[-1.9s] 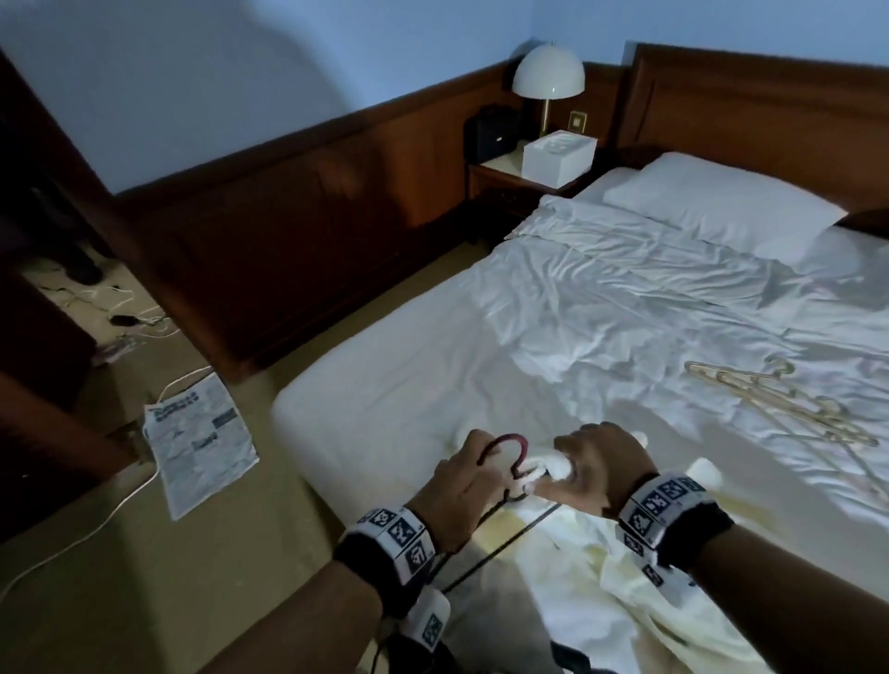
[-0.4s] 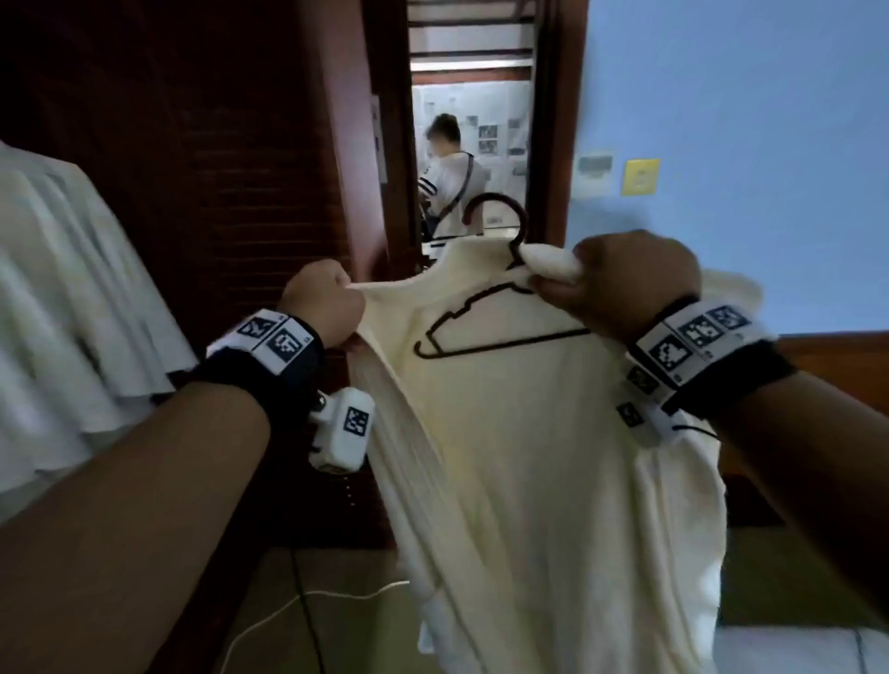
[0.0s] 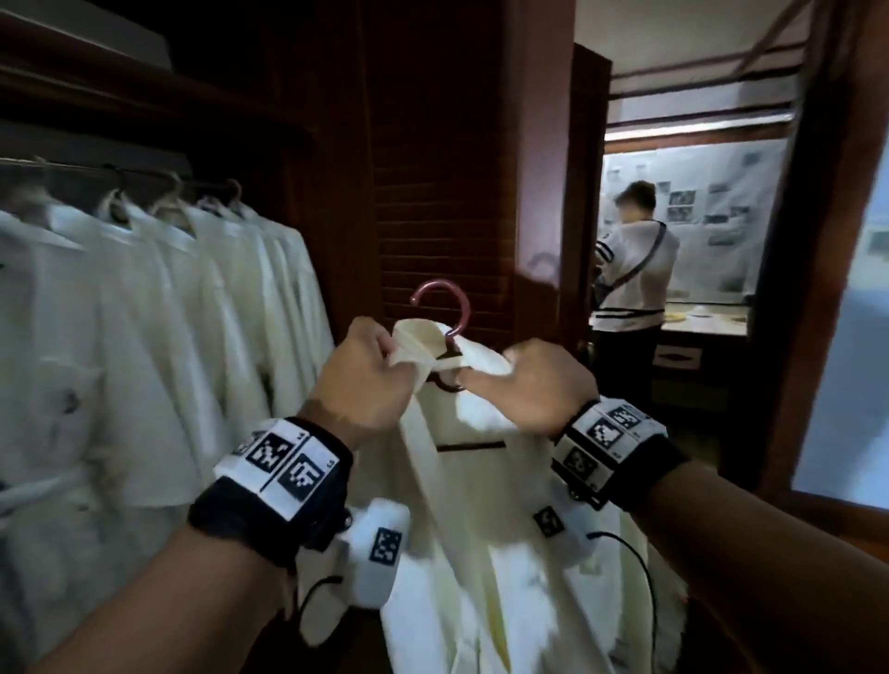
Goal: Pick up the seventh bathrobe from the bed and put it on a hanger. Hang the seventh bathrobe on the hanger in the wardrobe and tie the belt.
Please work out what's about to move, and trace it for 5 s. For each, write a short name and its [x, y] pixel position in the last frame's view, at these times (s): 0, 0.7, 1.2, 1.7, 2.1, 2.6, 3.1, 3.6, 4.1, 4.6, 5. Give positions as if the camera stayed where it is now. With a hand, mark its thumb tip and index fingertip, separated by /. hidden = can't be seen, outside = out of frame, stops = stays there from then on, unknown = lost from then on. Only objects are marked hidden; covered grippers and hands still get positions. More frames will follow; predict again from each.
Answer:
white bathrobe: [493, 535] [203, 422] outside outside outside outside outside outside outside outside outside
dark red hanger: [456, 396] [166, 331] outside outside outside outside outside outside outside stops
left hand: [404, 359]/[390, 347] [141, 305]/[135, 305] outside outside outside outside outside outside outside outside outside
right hand: [451, 374]/[506, 399] [149, 312]/[204, 333] outside outside outside outside outside outside outside outside outside

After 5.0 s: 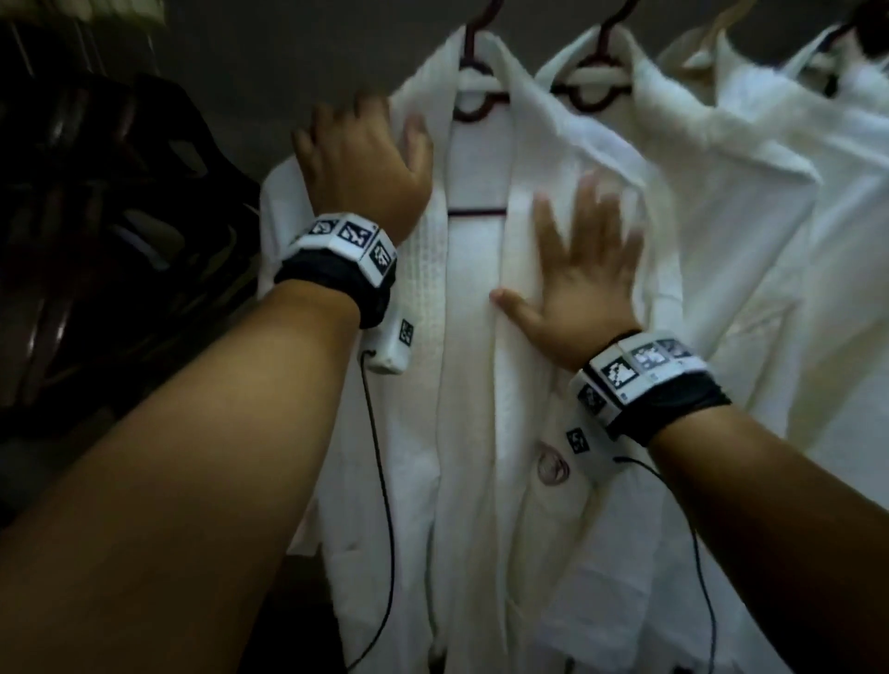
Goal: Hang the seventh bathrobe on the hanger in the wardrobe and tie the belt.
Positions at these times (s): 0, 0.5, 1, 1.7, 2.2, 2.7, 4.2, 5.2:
white bathrobe: [472, 375] [485, 428] [498, 439] [458, 477] [442, 512] [501, 477] [442, 448] [469, 457]
left hand: [414, 125]/[383, 131] [429, 248]/[380, 199] [533, 640]/[513, 661] outside/[400, 656] outside [501, 660]/[493, 662] [415, 558]/[426, 533] [424, 585]/[439, 551]
right hand: [492, 300]/[543, 202] [539, 523]/[549, 462] [613, 570]/[594, 520] [513, 673]/[501, 617] outside outside [454, 591]/[454, 587] [496, 619]/[504, 653]

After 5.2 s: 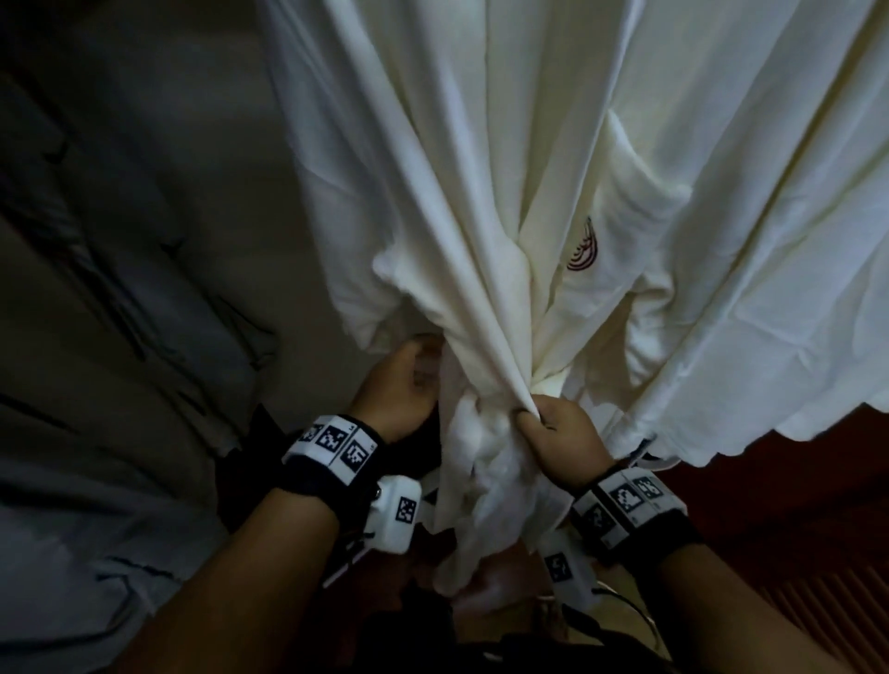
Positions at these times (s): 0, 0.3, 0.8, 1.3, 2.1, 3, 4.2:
white bathrobe: [486, 257] [481, 263] [460, 252] [519, 343] [604, 542] outside [345, 551]
left hand: [445, 387]/[458, 355] [467, 445]/[472, 445] [309, 354]/[288, 375] [392, 553]/[402, 514] outside outside outside
right hand: [517, 409]/[527, 436] [503, 417]/[518, 445] [615, 416]/[616, 426] [715, 586]/[718, 585] outside outside outside

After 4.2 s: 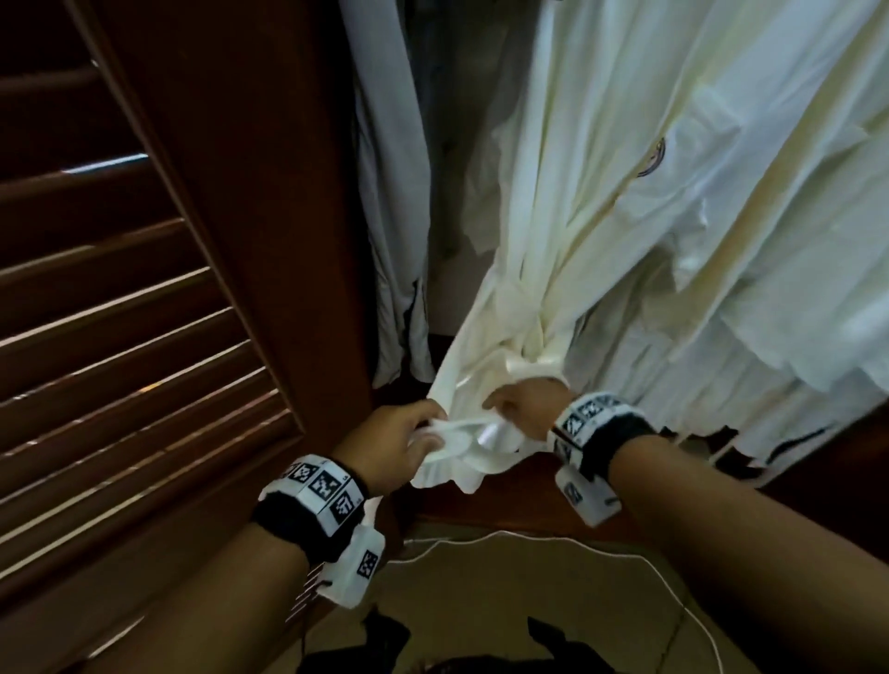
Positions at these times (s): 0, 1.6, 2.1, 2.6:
white bathrobe: [556, 243] hidden [620, 205] hidden

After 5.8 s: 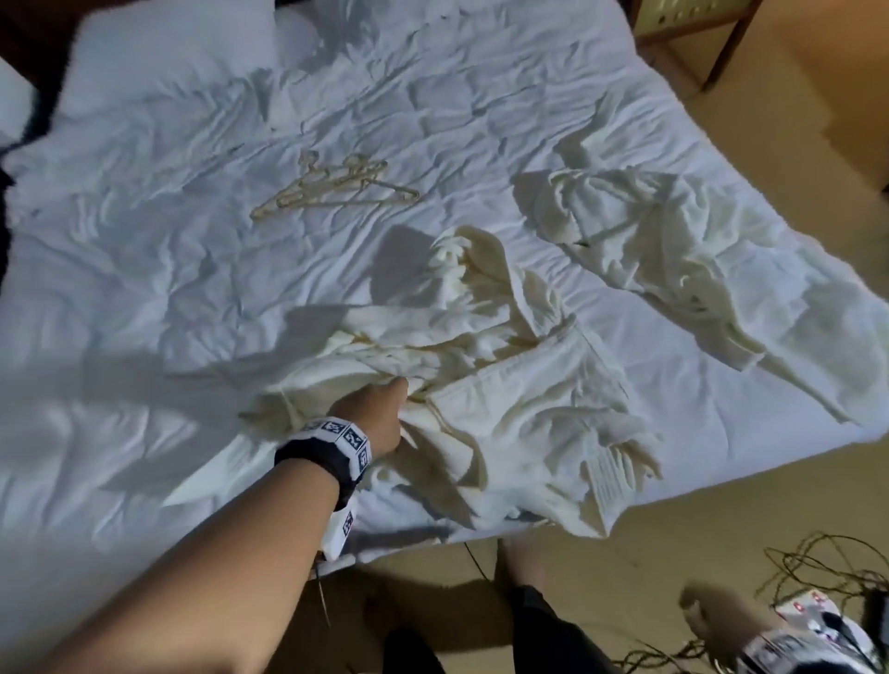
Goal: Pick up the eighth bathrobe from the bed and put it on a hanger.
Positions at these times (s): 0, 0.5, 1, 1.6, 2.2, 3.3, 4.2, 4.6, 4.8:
cream white bathrobe: [465, 396] [328, 386] outside [218, 359] [302, 310] [335, 313] [304, 332] [182, 111] outside
beige plastic hanger: [358, 186] [358, 186] [358, 186] [358, 186] [358, 186] [356, 210] [332, 231] outside hidden
left hand: [384, 415]/[398, 403] [299, 244]/[276, 219] unknown

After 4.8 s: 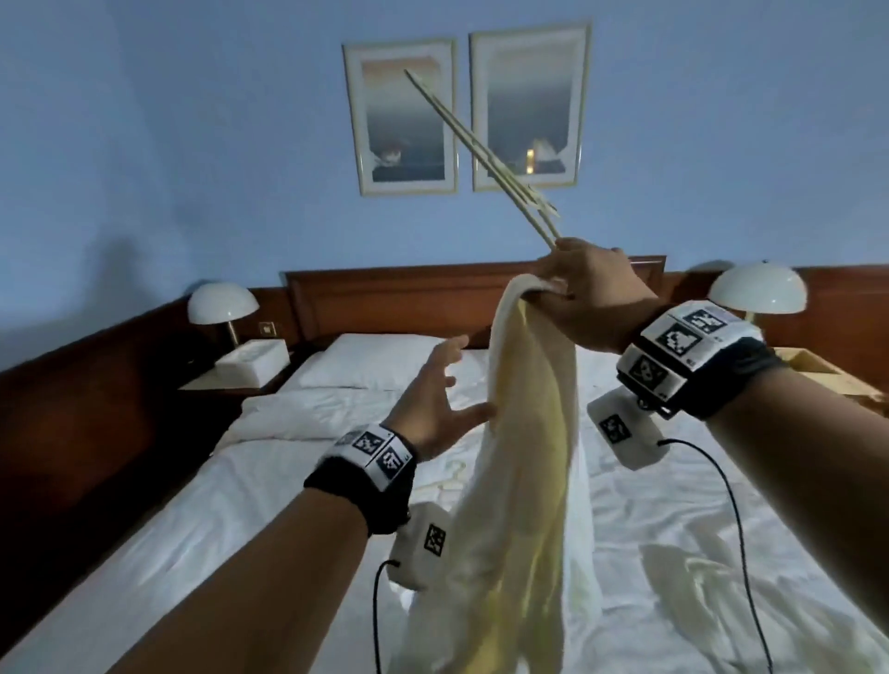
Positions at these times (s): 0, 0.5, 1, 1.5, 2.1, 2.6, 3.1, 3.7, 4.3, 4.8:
cream white bathrobe: [521, 493] [509, 521] [210, 557] outside outside outside outside outside outside outside
beige plastic hanger: [497, 170] [545, 238] [224, 273] outside [205, 475] [264, 569] outside outside outside outside
left hand: [499, 402]/[473, 349] [421, 346]/[396, 376] [16, 399]/[25, 400] outside outside outside outside outside outside outside
right hand: [532, 286]/[540, 302] [582, 346]/[600, 349] [238, 372]/[259, 377] [37, 391]/[49, 405] [242, 506]/[243, 471] [301, 653]/[313, 626] [212, 646]/[253, 643] outside outside outside

